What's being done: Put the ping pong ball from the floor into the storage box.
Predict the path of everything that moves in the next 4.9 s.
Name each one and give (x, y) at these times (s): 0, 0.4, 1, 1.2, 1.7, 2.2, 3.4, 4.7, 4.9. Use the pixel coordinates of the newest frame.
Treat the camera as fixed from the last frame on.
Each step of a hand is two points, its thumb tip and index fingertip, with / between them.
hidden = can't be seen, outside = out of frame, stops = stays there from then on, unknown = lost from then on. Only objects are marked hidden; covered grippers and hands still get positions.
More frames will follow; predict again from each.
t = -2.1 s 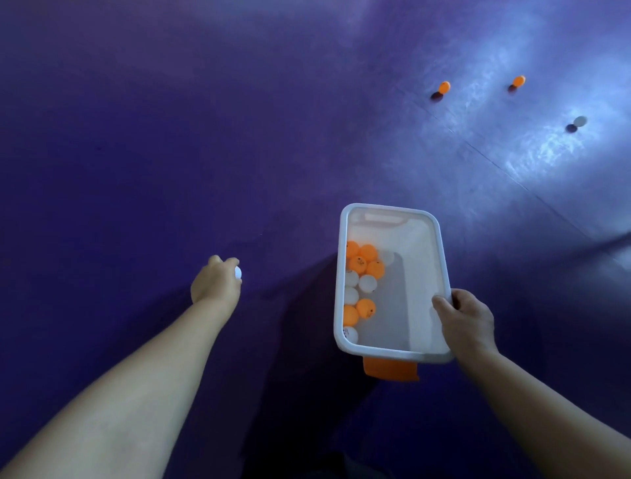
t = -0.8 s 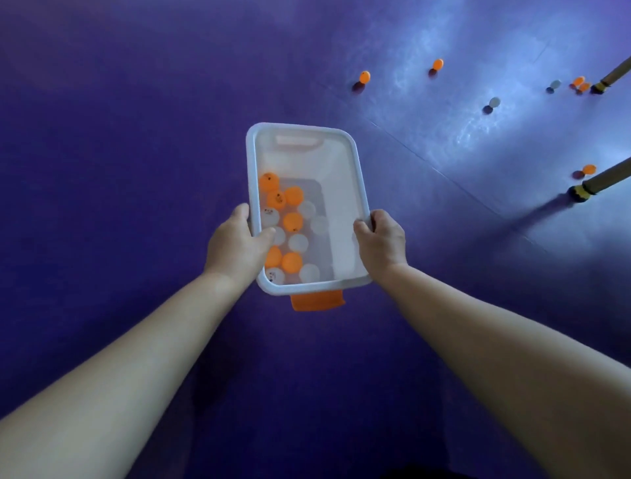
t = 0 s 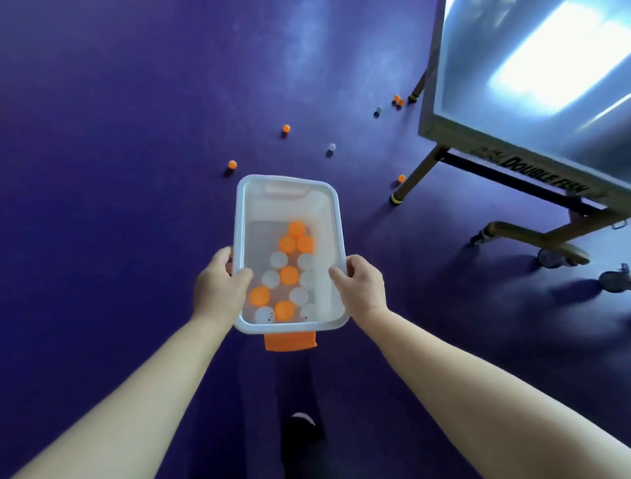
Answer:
translucent storage box with orange latches: (290, 255) (280, 186) outside outside outside (143, 12) (213, 90) (269, 91) (280, 92)
orange ping pong ball: (232, 165) (232, 165) (232, 165) (232, 165) (232, 165) (232, 165) (233, 105) hidden hidden
orange ping pong ball: (286, 128) (286, 128) (286, 128) (286, 128) (286, 128) (286, 128) (286, 128) (294, 91) (281, 89)
left hand: (244, 268)/(241, 248) (221, 196)/(222, 187) outside outside outside (116, 5)/(113, 7) (196, 88)/(195, 86) (254, 86)/(255, 84) (266, 88)/(267, 85)
right hand: (334, 267)/(340, 277) (332, 190)/(346, 209) (181, 3)/(181, 21) outside outside (214, 29)/(210, 30) (228, 97)/(232, 100) (290, 82)/(293, 84) (287, 79)/(288, 78)

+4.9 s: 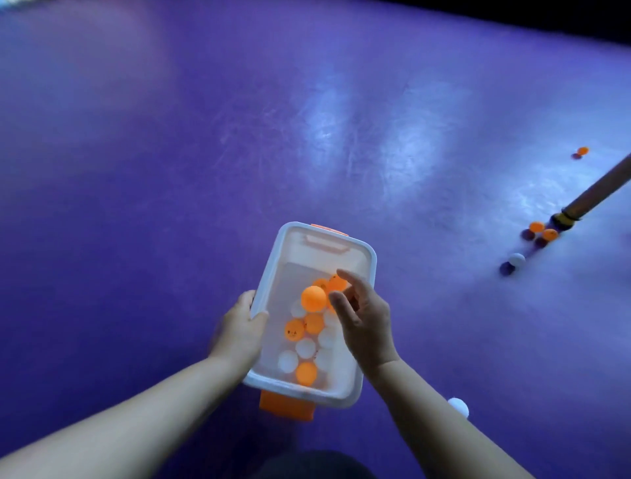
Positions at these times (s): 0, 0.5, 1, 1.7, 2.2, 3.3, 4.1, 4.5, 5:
translucent storage box with orange latches: (312, 315) (336, 322) (341, 323) (412, 262) (500, 194) (550, 269) (482, 217) (445, 197) (458, 191)
white ping pong ball: (457, 408) (457, 394) (457, 378) hidden hidden hidden hidden hidden hidden
orange ping pong ball: outside outside outside outside outside outside (473, 223) (443, 192) (451, 189)
white ping pong ball: (517, 260) (517, 260) (517, 260) (517, 260) (517, 260) (517, 260) (517, 260) (516, 258) (504, 198)
left hand: (263, 311)/(268, 297) (291, 316)/(293, 301) (297, 317)/(301, 303) (374, 248)/(375, 239) (469, 165)/(466, 165) (517, 254)/(530, 248) (455, 210)/(458, 205) (422, 191)/(422, 186) (434, 187)/(432, 183)
right hand: (334, 289)/(336, 272) (431, 388)/(437, 366) (445, 360)/(444, 370) (504, 272)/(487, 276) (566, 269)/(552, 270) outside (575, 238)/(569, 236) (504, 254)/(504, 245) (499, 185)/(504, 183)

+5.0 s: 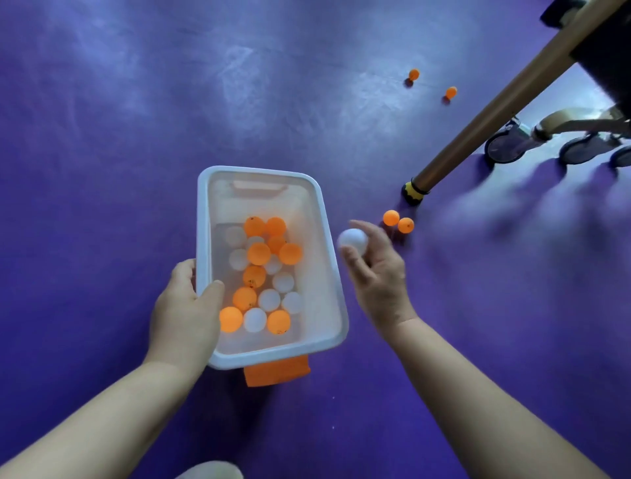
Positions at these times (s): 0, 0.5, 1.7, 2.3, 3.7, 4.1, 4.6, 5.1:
translucent storage box with orange latches: (270, 268) (272, 231) (242, 218) (182, 167) hidden hidden hidden outside
orange ping pong ball: (258, 254) (263, 221) (231, 209) (141, 184) hidden hidden hidden outside
orange ping pong ball: (391, 217) (391, 217) (373, 183) hidden hidden hidden hidden hidden
left hand: (216, 279)/(213, 261) (230, 240)/(226, 224) (200, 232)/(194, 217) (88, 214)/(76, 184) unknown
right hand: (340, 244)/(348, 225) (394, 232)/(396, 223) (366, 174)/(368, 183) (275, 120)/(286, 76) unknown

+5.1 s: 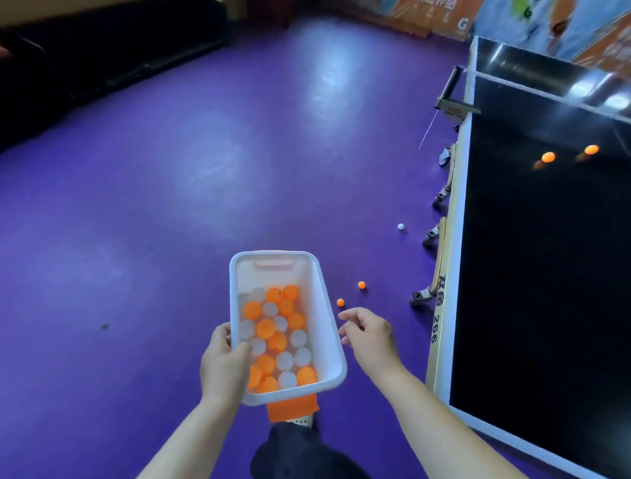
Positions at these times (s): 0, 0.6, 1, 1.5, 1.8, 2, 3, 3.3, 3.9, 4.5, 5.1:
translucent storage box with orange latches: (284, 328) (308, 176) (320, 171) (324, 220) (320, 231) (319, 232) (335, 210) (350, 187) (354, 173) (359, 184) (358, 172)
orange ping pong ball: (265, 328) (296, 173) (314, 167) (321, 217) (319, 230) (318, 231) (333, 208) (347, 184) (348, 172) (354, 184) (353, 171)
orange ping pong ball: (340, 302) (340, 302) (340, 302) (340, 302) (340, 300) (341, 303) (360, 222) (361, 196) hidden hidden hidden
orange ping pong ball: (362, 284) (362, 284) (362, 284) (362, 284) (362, 284) (362, 284) (359, 217) (350, 190) hidden hidden hidden
white ping pong ball: (400, 226) (400, 226) (400, 226) (400, 226) (400, 226) (400, 226) (400, 226) (400, 226) (400, 226) (394, 208) (388, 188)
left hand: (249, 339)/(245, 326) (286, 176)/(287, 169) (304, 167)/(304, 164) (310, 219)/(312, 215) (309, 231)/(310, 228) (310, 231)/(309, 229) (323, 211)/(325, 207) (339, 188)/(340, 183) (344, 175)/(344, 172) (350, 187)/(350, 184) (349, 174)/(348, 172)
right hand: (351, 327)/(338, 320) (365, 203)/(357, 198) (363, 214)/(357, 211) (348, 271)/(345, 268) (337, 292)/(342, 295) (339, 295)/(343, 298) (359, 210)/(359, 214) (363, 183)/(361, 188) (388, 189)/(384, 186) (389, 217)/(391, 217) (383, 182)/(385, 181)

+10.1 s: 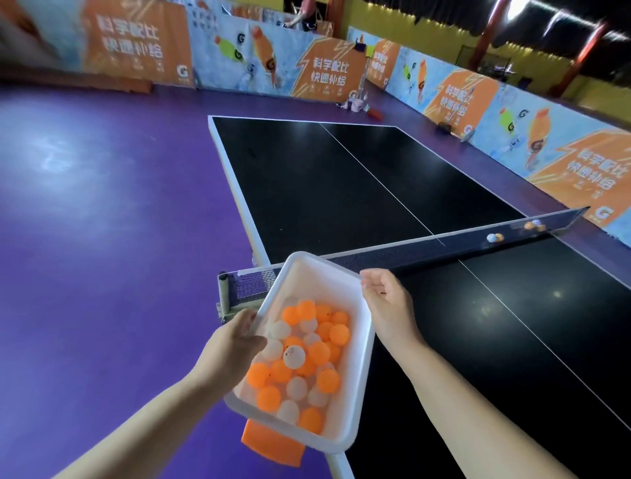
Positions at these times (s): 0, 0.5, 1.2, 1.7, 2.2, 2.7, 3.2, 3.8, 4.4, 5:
translucent storage box with orange latches: (304, 352) (14, 449) outside outside outside hidden hidden hidden hidden hidden
white ping pong ball: (294, 357) outside outside outside outside hidden hidden hidden hidden hidden
left hand: (263, 341)/(267, 319) outside outside outside outside unknown
right hand: (365, 284)/(358, 275) (108, 429)/(134, 385) outside/(3, 355) outside outside unknown

